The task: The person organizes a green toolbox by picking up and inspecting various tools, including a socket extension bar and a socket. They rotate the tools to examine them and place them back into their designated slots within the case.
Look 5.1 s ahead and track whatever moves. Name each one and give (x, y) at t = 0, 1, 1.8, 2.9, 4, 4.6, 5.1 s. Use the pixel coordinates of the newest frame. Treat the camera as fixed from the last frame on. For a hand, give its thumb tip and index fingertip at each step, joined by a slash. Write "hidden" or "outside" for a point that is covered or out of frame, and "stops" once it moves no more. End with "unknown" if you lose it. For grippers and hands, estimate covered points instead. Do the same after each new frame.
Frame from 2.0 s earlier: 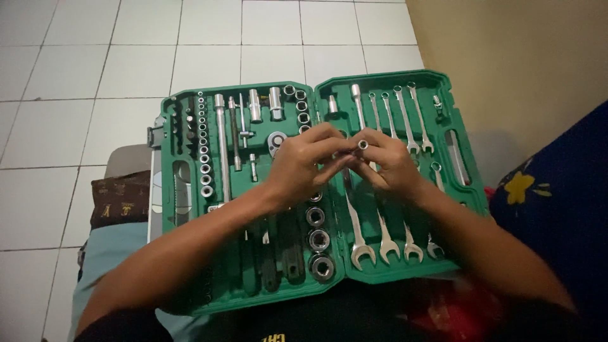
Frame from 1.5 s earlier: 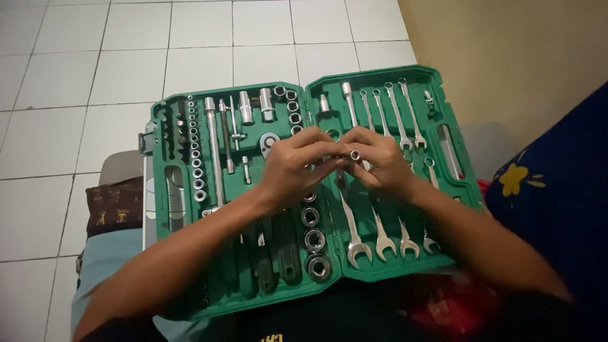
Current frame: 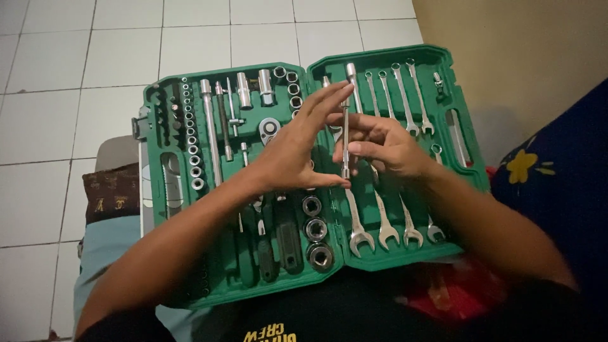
slim chrome socket extension bar: (346, 138) (347, 157) (350, 148) (341, 157) (318, 151) (293, 149) (295, 138)
left hand: (351, 186)/(351, 89) (351, 202)/(357, 109) (351, 200)/(352, 96) (337, 144)/(332, 140) (312, 136)/(306, 135) (270, 118)/(278, 124) (265, 115)/(285, 113)
right hand: (352, 146)/(327, 120) (347, 145)/(341, 151) (357, 147)/(340, 158) (345, 156)/(329, 169) (328, 171)/(315, 174) (323, 179)/(302, 163) (326, 168)/(308, 155)

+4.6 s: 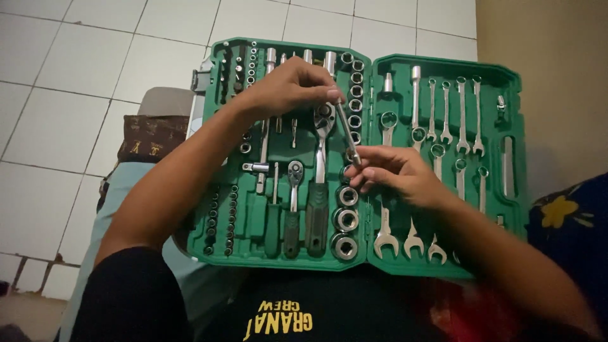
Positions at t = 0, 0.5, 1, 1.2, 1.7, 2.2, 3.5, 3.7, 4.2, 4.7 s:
slim chrome socket extension bar: (348, 133) (353, 123) (360, 119) (376, 115) (405, 113) stops
left hand: (336, 96)/(340, 105) (333, 92)/(350, 96) (341, 84)/(352, 97) (360, 79)/(378, 80) (371, 92)/(384, 88) (369, 109)/(376, 99) (374, 110)/(379, 93) (375, 115)/(377, 98) (376, 118)/(376, 103) (378, 119)/(375, 101)
right hand: (369, 170)/(350, 150) (375, 160)/(358, 143) (381, 158)/(361, 139) (394, 163)/(374, 138) (448, 156)/(438, 142) (453, 134)/(435, 125) (463, 127)/(449, 110) (460, 123)/(446, 110) stops

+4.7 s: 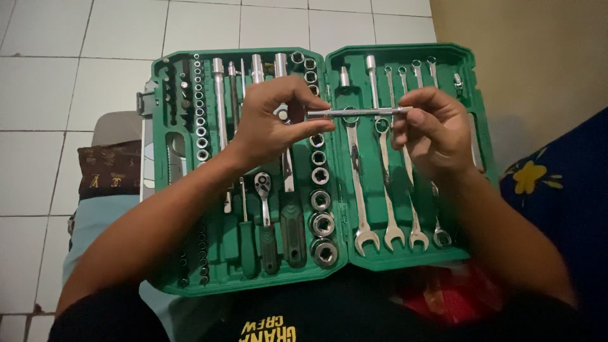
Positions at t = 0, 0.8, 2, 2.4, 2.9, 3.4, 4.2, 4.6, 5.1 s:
slim chrome socket extension bar: (359, 112) (364, 101) (364, 111) (365, 107) (363, 104) (361, 102) (360, 104) (354, 125) (346, 149)
left hand: (333, 124)/(327, 106) (323, 108)/(326, 92) (325, 115)/(327, 99) (325, 116)/(326, 99) (324, 110)/(321, 95) (321, 106)/(318, 89) (323, 110)/(325, 94) (339, 139)/(344, 126) (349, 157)/(351, 142)
right hand: (416, 110)/(403, 102) (407, 107)/(405, 96) (383, 119)/(385, 110) (391, 116)/(395, 99) (394, 110)/(395, 97) (398, 108)/(397, 97) (393, 112)/(395, 99) (372, 122)/(370, 115) (349, 149)/(342, 142)

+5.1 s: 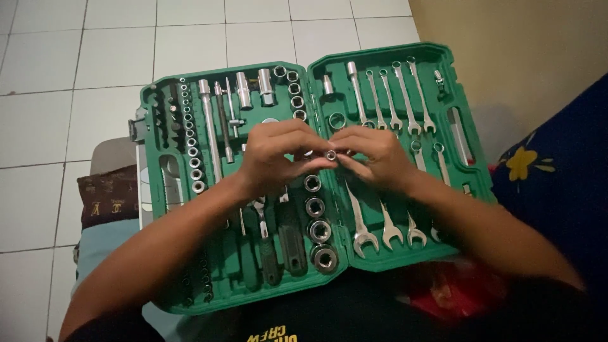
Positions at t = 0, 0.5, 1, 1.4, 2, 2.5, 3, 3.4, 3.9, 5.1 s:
slim chrome socket extension bar: (332, 155) (333, 143) (338, 144) (335, 151) (338, 149) (339, 151) (339, 150) (330, 155) (318, 128) (317, 145)
left hand: (334, 162)/(334, 148) (323, 143)/(328, 104) (337, 196)/(346, 99) (334, 194)/(348, 108) (329, 195)/(350, 118) (318, 178)/(344, 100) (305, 144)/(326, 101) (309, 125)/(319, 118) (293, 101)/(290, 108) (293, 114)/(295, 121)
right hand: (336, 154)/(329, 148) (338, 169)/(324, 160) (340, 159)/(320, 135) (341, 155)/(322, 142) (340, 147)/(328, 148) (339, 153)/(333, 152) (341, 150)/(332, 152) (335, 154)/(322, 156) (335, 151)/(325, 143) (331, 166)/(319, 169)

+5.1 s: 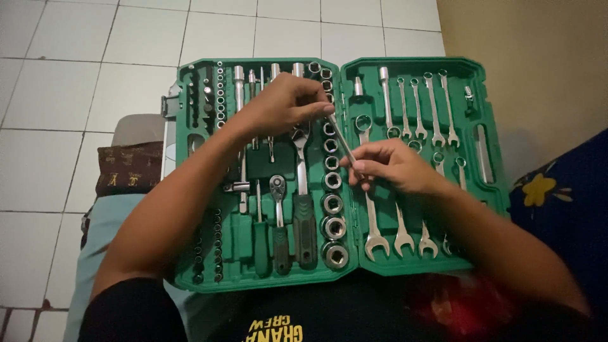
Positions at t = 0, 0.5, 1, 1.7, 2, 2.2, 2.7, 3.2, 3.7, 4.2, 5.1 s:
slim chrome socket extension bar: (344, 143) (394, 92) (403, 113) (409, 106) (390, 116) (388, 119) (379, 129) (378, 126) (379, 130) (376, 128) (372, 123)
left hand: (325, 109)/(326, 116) (327, 108)/(333, 103) (326, 112)/(332, 105) (327, 120)/(334, 107) (327, 121)/(333, 107) (326, 121)/(332, 106) (312, 113)/(327, 103) (312, 115)/(328, 104) (311, 115)/(326, 103) (310, 112)/(327, 102) (271, 98)/(292, 90)
right hand: (355, 165)/(343, 166) (390, 121)/(387, 116) (386, 129)/(396, 85) (410, 131)/(404, 128) (393, 138)/(387, 136) (391, 140)/(383, 138) (378, 152)/(371, 149) (373, 149)/(371, 137) (392, 147)/(388, 125) (380, 143)/(380, 127) (370, 142)/(374, 121)

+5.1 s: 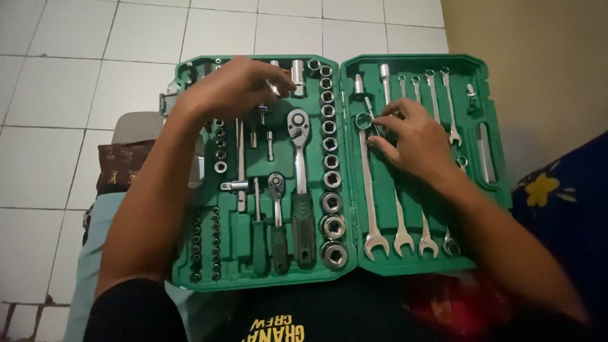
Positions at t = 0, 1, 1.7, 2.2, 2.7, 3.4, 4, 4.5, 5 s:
left hand: (272, 96)/(293, 88) (253, 59)/(263, 49) (296, 103)/(290, 73) (290, 99)/(288, 75) (298, 121)/(296, 107) (305, 108)/(293, 102) (281, 120)/(298, 108) (277, 102)/(285, 101) (269, 73)/(274, 71)
right hand: (372, 141)/(376, 120) (373, 143)/(376, 119) (373, 143)/(375, 120) (373, 142)/(374, 119) (371, 143)/(375, 120) (377, 140)/(375, 124) (375, 139)/(375, 124) (343, 140)/(340, 126) (295, 145)/(292, 133)

